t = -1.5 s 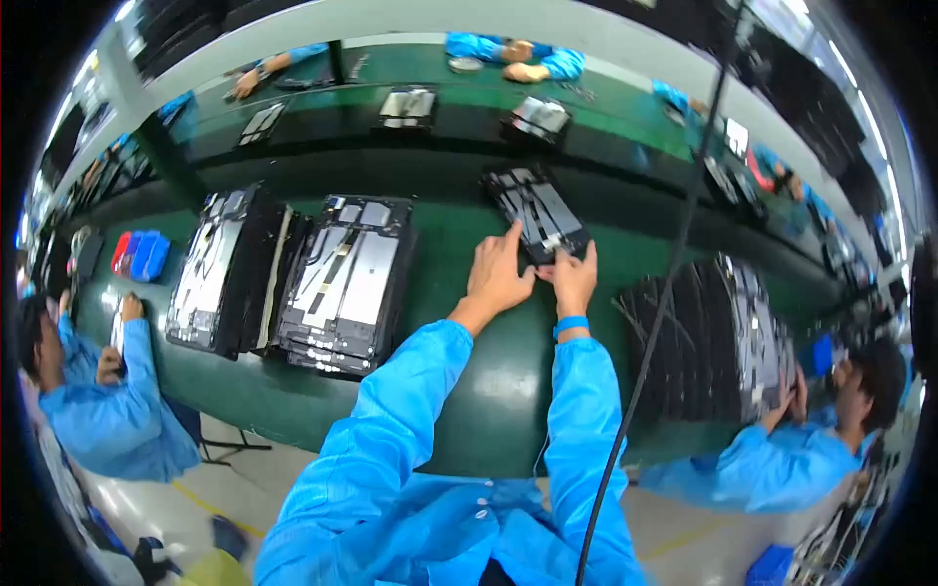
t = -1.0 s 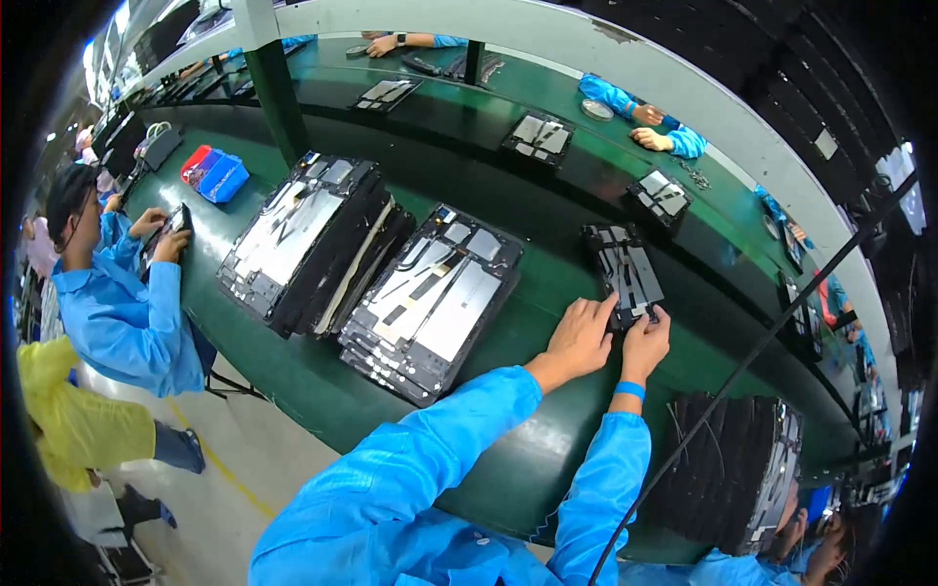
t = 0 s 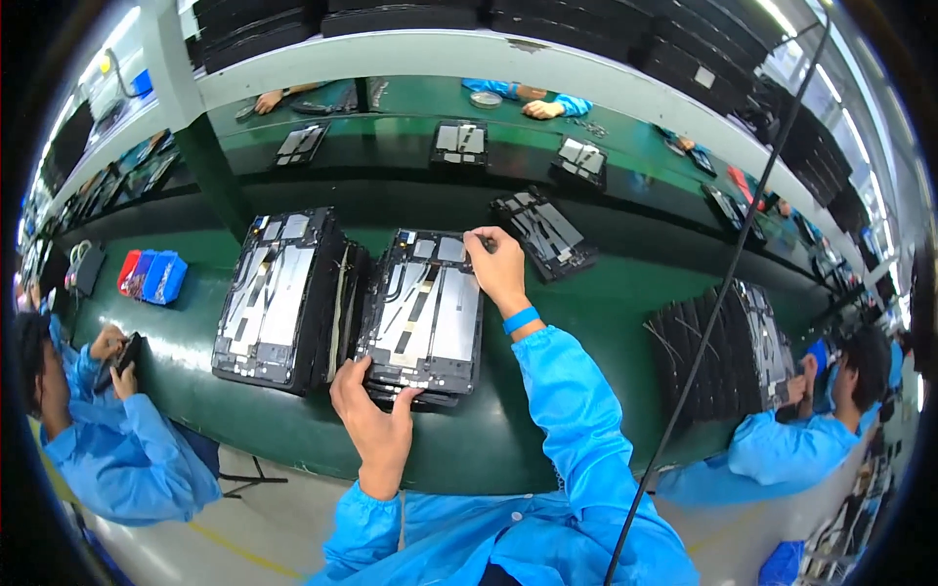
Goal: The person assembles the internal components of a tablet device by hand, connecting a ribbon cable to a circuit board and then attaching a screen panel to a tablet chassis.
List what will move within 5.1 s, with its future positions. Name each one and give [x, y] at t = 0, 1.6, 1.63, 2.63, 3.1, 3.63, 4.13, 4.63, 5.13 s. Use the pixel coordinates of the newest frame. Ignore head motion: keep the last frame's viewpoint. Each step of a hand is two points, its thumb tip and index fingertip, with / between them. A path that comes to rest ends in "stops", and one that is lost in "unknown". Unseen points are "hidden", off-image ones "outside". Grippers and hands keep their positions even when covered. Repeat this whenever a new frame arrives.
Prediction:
tablet chassis with silver panels on a black foam pad: [425, 309] [554, 443] stops
left hand: [408, 391]/[363, 359] [499, 436]/[516, 385] [499, 437]/[517, 385] unknown
right hand: [464, 237]/[471, 238] [558, 374]/[562, 369] [558, 374]/[561, 369] [569, 384]/[571, 380] [574, 396]/[575, 393] [571, 400]/[574, 397] [571, 410]/[576, 404] [569, 413]/[573, 407] [576, 417]/[579, 411]

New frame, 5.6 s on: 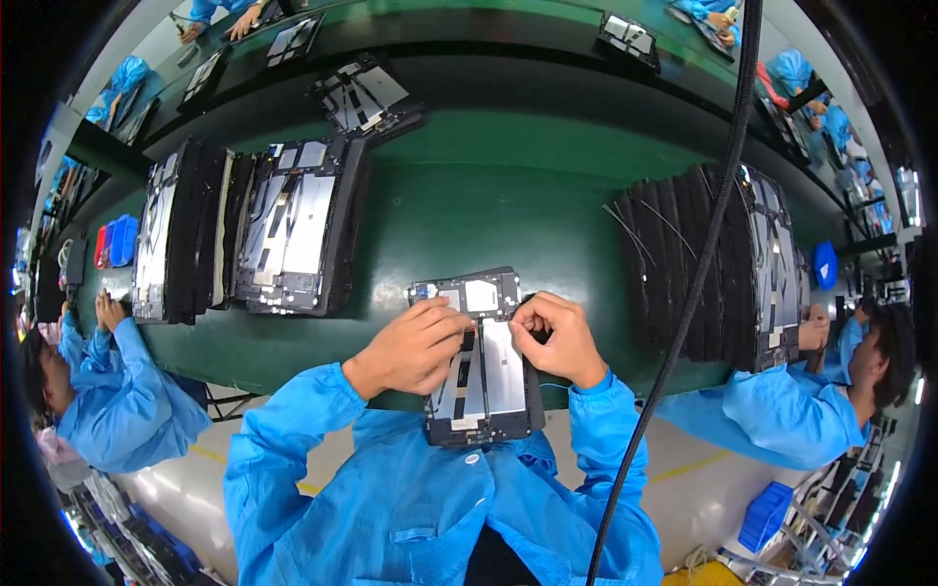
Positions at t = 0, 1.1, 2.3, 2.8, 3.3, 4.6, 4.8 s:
left hand: [442, 362]/[459, 342] [465, 353]/[495, 321] [475, 341]/[501, 314] [469, 343]/[497, 315] [470, 340]/[497, 319] [472, 333]/[505, 309] [471, 330]/[504, 308]

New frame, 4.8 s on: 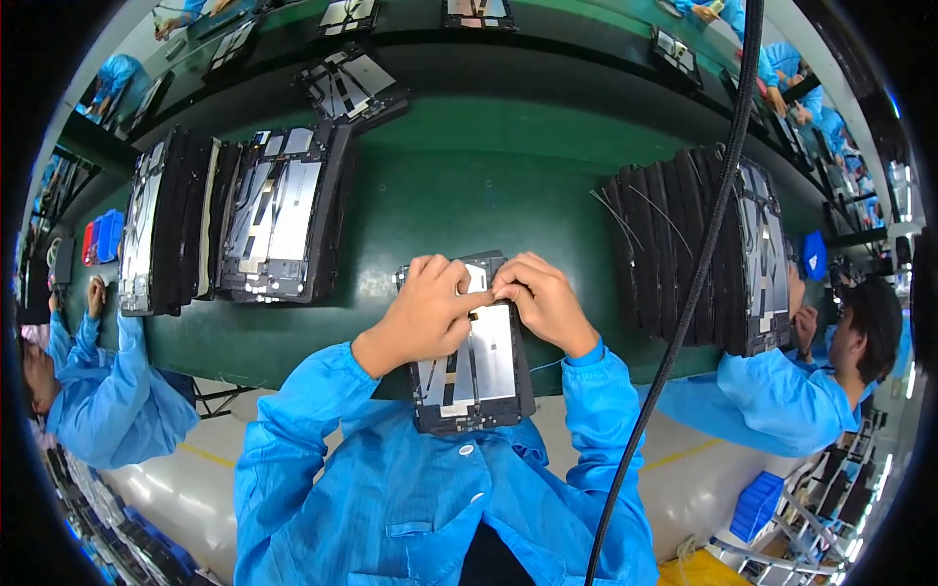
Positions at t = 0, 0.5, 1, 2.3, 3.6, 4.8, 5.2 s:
right hand: [502, 289]/[503, 289] [500, 279]/[498, 277] [498, 277]/[493, 275] [496, 276]/[493, 274] [488, 278]/[488, 277] stops

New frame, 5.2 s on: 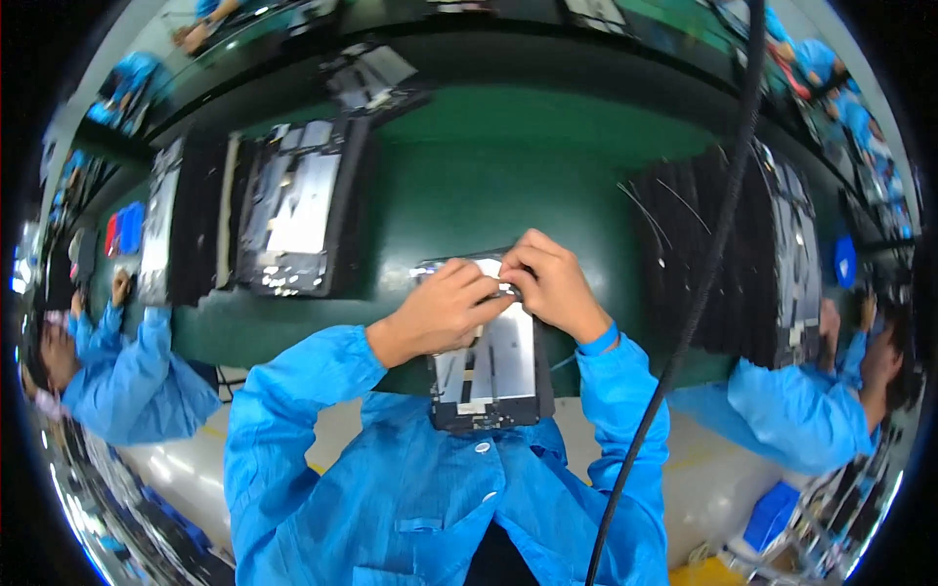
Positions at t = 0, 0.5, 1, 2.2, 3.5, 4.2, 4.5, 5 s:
tablet chassis with silver panels on a black foam pad: [372, 81] [360, 77] [367, 76] [318, 94] stops
left hand: [478, 316]/[510, 299] [380, 112]/[369, 112] [405, 106]/[367, 123] [482, 331]/[499, 313] [418, 325]/[426, 314] [427, 402]/[442, 390] [437, 399]/[445, 388] [436, 407]/[443, 391]
right hand: [508, 272]/[507, 270] [514, 272]/[514, 269] [512, 272]/[514, 269] [507, 270]/[507, 268] [509, 297]/[500, 289] [472, 358]/[468, 347] [466, 352]/[462, 340] [463, 356]/[456, 346]

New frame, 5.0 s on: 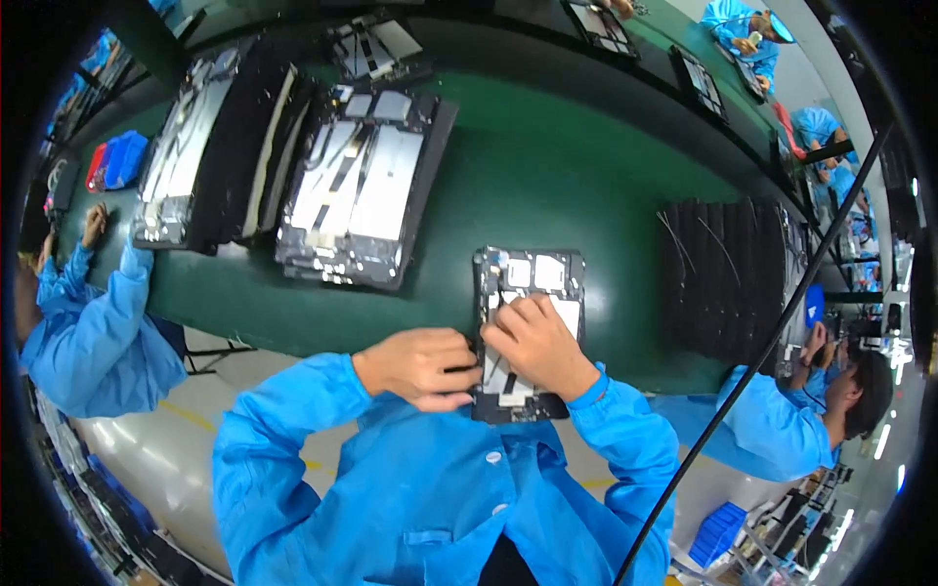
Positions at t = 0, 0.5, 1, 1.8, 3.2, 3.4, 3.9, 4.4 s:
left hand: [464, 393]/[474, 376] [461, 392]/[467, 356] [461, 374]/[468, 341] [465, 352]/[473, 334] [475, 334]/[479, 317] [474, 330]/[480, 315] [466, 311]/[481, 305] [469, 298]/[483, 290]
right hand: [497, 342]/[494, 332] [496, 336]/[496, 329] [495, 335]/[488, 319] [509, 321]/[496, 310] [494, 295]/[487, 284] [494, 291]/[489, 279] [500, 289]/[486, 274] [500, 273]/[492, 256]

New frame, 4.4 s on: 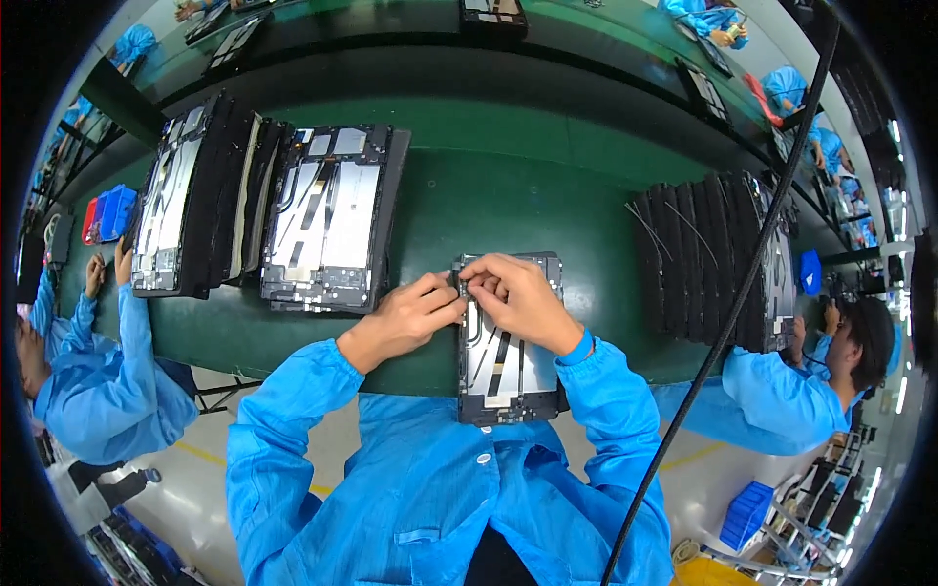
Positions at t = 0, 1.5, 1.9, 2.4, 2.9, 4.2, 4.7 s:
left hand: [450, 318]/[461, 309] [461, 327]/[470, 306] [458, 347]/[465, 311] [472, 400]/[464, 338] [471, 329]/[459, 291] [469, 323]/[461, 287] [470, 324]/[469, 294]
right hand: [475, 291]/[464, 276] [477, 285]/[475, 277] [477, 278]/[467, 263] [552, 292]/[549, 268] [490, 307]/[487, 289] [550, 288]/[555, 289] [573, 295]/[575, 304]

